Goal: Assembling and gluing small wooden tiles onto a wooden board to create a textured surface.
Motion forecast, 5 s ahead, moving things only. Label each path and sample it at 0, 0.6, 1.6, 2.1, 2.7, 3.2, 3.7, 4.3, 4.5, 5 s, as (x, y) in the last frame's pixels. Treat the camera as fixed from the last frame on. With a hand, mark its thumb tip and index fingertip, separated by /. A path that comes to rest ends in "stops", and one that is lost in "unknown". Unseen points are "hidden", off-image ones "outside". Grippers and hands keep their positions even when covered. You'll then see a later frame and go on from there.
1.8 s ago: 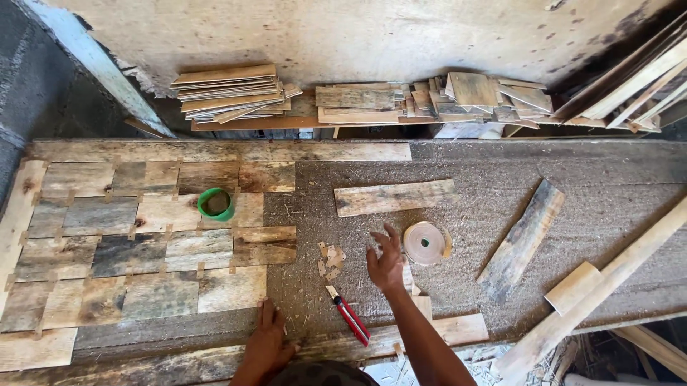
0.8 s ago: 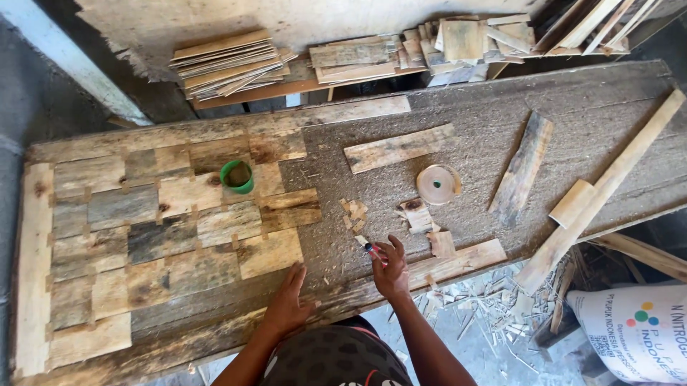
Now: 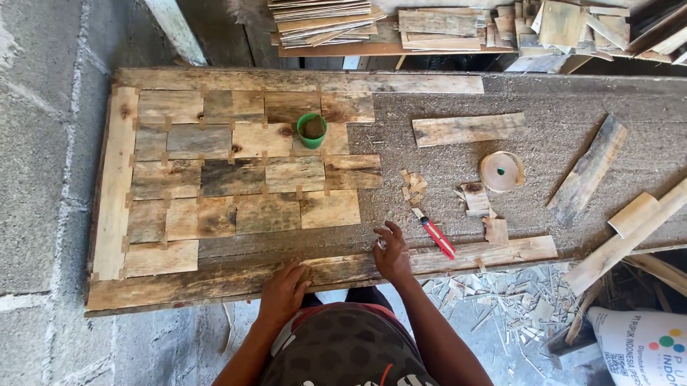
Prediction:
long thin wood veneer strip: (469, 130) (469, 130) (469, 130) (469, 130) (486, 115) (473, 117) (362, 233) (304, 256) (298, 258) (323, 254)
left hand: (307, 282)/(301, 266) (319, 293)/(317, 275) (371, 258)/(369, 234) (380, 260)/(375, 228) (391, 257)/(378, 227) (381, 198)/(373, 192) (285, 258)/(277, 248) (221, 284)/(212, 273) (210, 283)/(206, 275) (237, 281)/(230, 275)
right hand: (375, 245)/(376, 230) (395, 251)/(395, 236) (491, 211)/(494, 201) (463, 133)/(458, 127) (454, 116)/(449, 100) (426, 140)/(421, 130) (355, 251)/(354, 212) (360, 254)/(371, 244) (359, 256)/(363, 251) (390, 250)/(390, 247)

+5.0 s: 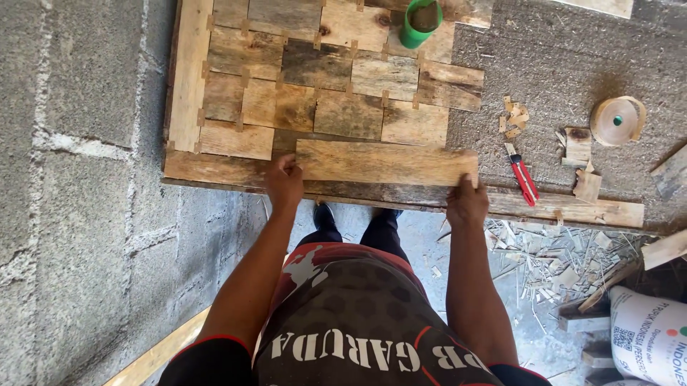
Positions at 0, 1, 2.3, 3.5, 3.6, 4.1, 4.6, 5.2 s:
long thin wood veneer strip: (386, 164) (467, 148) (366, 158) (398, 146) stops
left hand: (301, 165)/(295, 157) (385, 154)/(385, 137) (281, 162)/(278, 154) (316, 150)/(314, 142) (316, 151)/(315, 142) (361, 156)/(371, 137) (365, 159)/(376, 137) (365, 163)/(378, 138)
right hand: (470, 173)/(469, 170) (490, 157)/(491, 159) (435, 177)/(453, 171) (463, 167)/(481, 165) (463, 166)/(481, 165) (465, 165)/(483, 163) (464, 165)/(483, 163) (519, 182)/(529, 170)

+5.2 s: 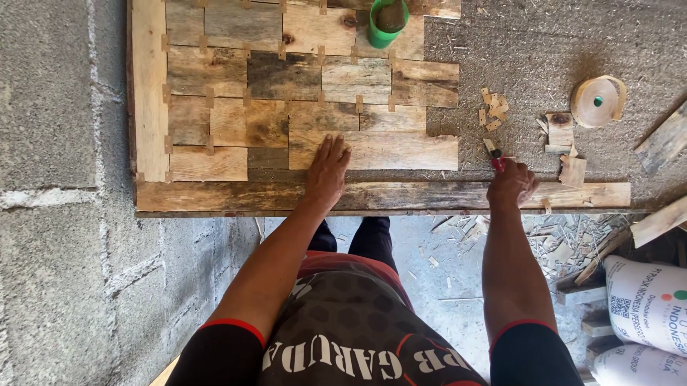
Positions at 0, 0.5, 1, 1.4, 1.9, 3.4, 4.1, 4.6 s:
red utility knife: (498, 164) (476, 153) (363, 149) (360, 148) (358, 148) (356, 150) (358, 163) (356, 171)
right hand: (497, 174)/(506, 161) (473, 157)/(480, 159) (366, 177)/(371, 144) (365, 181)/(370, 145) (363, 182)/(369, 144) (358, 185)/(366, 146) (361, 195)/(364, 160) (361, 199)/(363, 167)

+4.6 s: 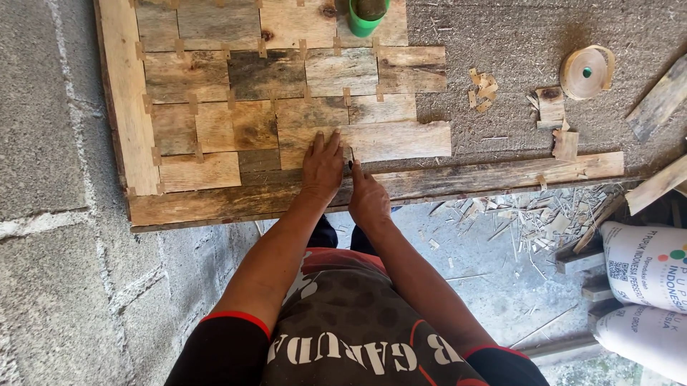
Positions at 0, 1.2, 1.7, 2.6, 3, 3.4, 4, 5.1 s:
long thin wood veneer strip: (366, 143) (366, 142) (369, 141) (409, 121) (416, 117) (413, 114) stops
red utility knife: (352, 165) (353, 175) (402, 169) (490, 121) (481, 110) (407, 112) (402, 112) (401, 112)
left hand: (339, 158)/(339, 143) (342, 155)/(340, 145) (348, 159)/(343, 143) (354, 139)/(332, 117) (367, 140)/(359, 113) (382, 131)/(392, 111) (376, 130)/(393, 107) (377, 129)/(389, 106)
right hand: (359, 192)/(358, 160) (364, 208)/(358, 175) (403, 181)/(404, 164) (481, 132)/(494, 123) (479, 122)/(479, 104) (413, 132)/(411, 107) (409, 134)/(408, 110) (411, 138)/(402, 112)

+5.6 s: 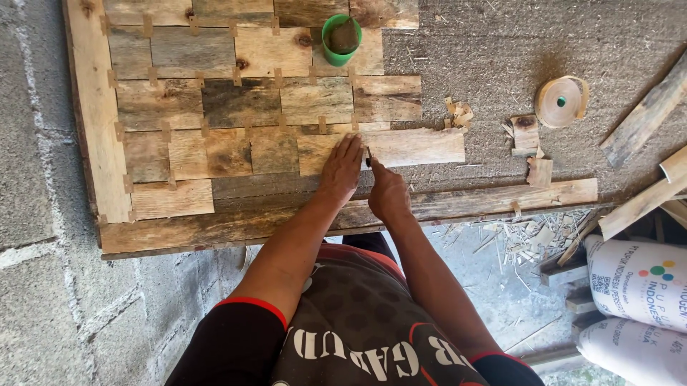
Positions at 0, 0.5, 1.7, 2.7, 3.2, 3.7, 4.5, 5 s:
long thin wood veneer strip: (382, 149) (380, 149) (378, 150) (382, 148) (419, 137) (486, 136) stops
red utility knife: (369, 161) (369, 168) (368, 181) (459, 147) (479, 126) (544, 169) (376, 145) (381, 134)
left hand: (347, 169)/(362, 144) (353, 163)/(360, 146) (354, 158)/(357, 144) (359, 161)/(366, 138) (358, 165)/(368, 140) (366, 161)/(366, 141) (302, 170)/(293, 155) (313, 175)/(308, 174)
right hand: (380, 184)/(371, 159) (383, 193)/(371, 167) (380, 210)/(370, 182) (454, 158)/(458, 155) (476, 131)/(477, 133) (523, 165)/(532, 162) (374, 153)/(375, 148) (370, 152)/(372, 149)

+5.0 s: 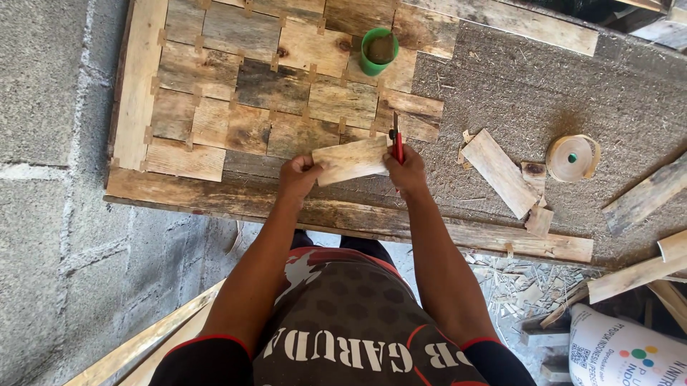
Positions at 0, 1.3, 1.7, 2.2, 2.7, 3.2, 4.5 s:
short rectangular wood veneer tile: (351, 160) (242, 179) (241, 179) (239, 178) stops
red utility knife: (397, 143) (286, 156) (283, 157) (277, 159) (271, 165) (271, 166) (232, 159)
left hand: (324, 166)/(319, 164) (234, 223)/(219, 208) (229, 221)/(221, 199) (233, 222)/(223, 196) (234, 222)/(225, 195) (234, 221)/(225, 195) (262, 197)/(234, 172)
right hand: (383, 157)/(385, 155) (278, 172)/(290, 166) (276, 174)/(287, 167) (270, 175)/(281, 169) (266, 177)/(275, 167) (265, 177)/(275, 166) (240, 165)/(242, 157)

